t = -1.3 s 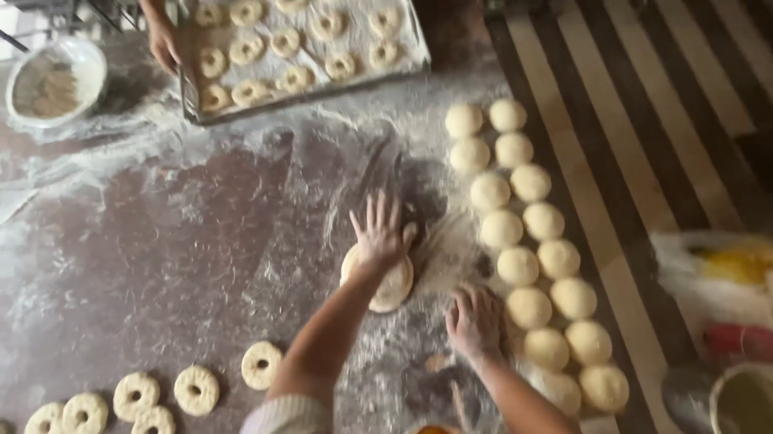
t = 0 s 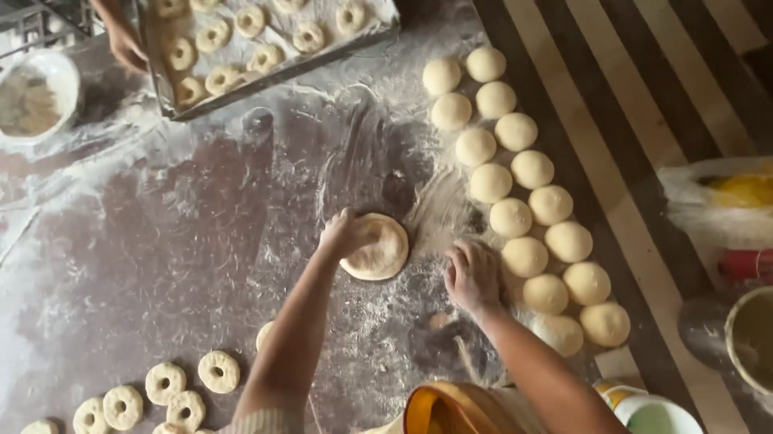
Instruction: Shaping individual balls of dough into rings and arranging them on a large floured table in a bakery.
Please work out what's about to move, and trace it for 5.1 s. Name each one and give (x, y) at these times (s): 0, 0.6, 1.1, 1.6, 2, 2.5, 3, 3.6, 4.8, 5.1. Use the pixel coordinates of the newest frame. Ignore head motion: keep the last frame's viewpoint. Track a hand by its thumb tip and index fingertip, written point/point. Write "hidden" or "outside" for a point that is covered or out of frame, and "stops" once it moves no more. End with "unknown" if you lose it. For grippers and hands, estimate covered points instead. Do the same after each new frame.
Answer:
flattened dough disc: (374, 247) (376, 277) (355, 299) (371, 293) (367, 286) (386, 287) (394, 256) stops
dough ring: (265, 336) (265, 336) (265, 336) (265, 336) (265, 336) (265, 336) (280, 355) (331, 360) (69, 195) (69, 195)
dough ring: hidden outside outside outside outside outside outside outside (135, 129) (135, 129)
left hand: (378, 237)/(350, 213) (371, 310)/(383, 293) (298, 371)/(289, 359) (297, 372)/(289, 362) (299, 375)/(289, 364) (294, 380)/(286, 368) (259, 411)/(255, 411) outside outside outside
right hand: (449, 271)/(450, 257) (445, 269)/(445, 255) (337, 267)/(331, 249) (329, 307)/(318, 278) (292, 307)/(285, 268) (311, 299)/(307, 260) (263, 365)/(261, 359) (315, 366)/(314, 346) (129, 295)/(135, 291) (174, 386)/(178, 372)

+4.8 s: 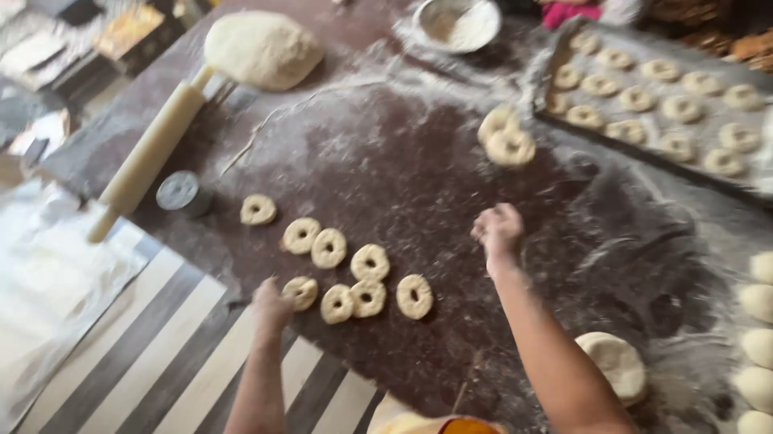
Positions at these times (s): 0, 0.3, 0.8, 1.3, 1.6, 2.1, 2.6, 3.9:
dough ring: (414, 295) (409, 293) (376, 288) (378, 289) (472, 253) (548, 136) stops
dough ring: (300, 293) (301, 287) (329, 290) (335, 276) (409, 233) (455, 120) stops
dough ring: (337, 304) (337, 304) (342, 292) (340, 292) (408, 254) (492, 102) stops
dough ring: (367, 298) (367, 298) (367, 298) (372, 293) (466, 262) (557, 122) stops
dough ring: (370, 263) (370, 263) (370, 263) (370, 263) (370, 263) (370, 263) (362, 232) hidden
dough ring: (301, 235) (301, 235) (301, 235) (301, 235) (301, 235) (303, 218) (278, 199) hidden
left hand: (290, 285)/(276, 276) (295, 287)/(285, 283) (323, 285)/(313, 273) (334, 268)/(332, 260) (425, 215)/(422, 208) (328, 192)/(318, 184) (267, 185)/(265, 175) (446, 188)/(437, 165)
right hand: (485, 211)/(486, 211) (402, 282)/(411, 275) (370, 272)/(375, 262) (381, 274)/(382, 269) (462, 235)/(468, 220) (403, 232)/(411, 220) (359, 207)/(365, 202) (516, 234)/(526, 224)

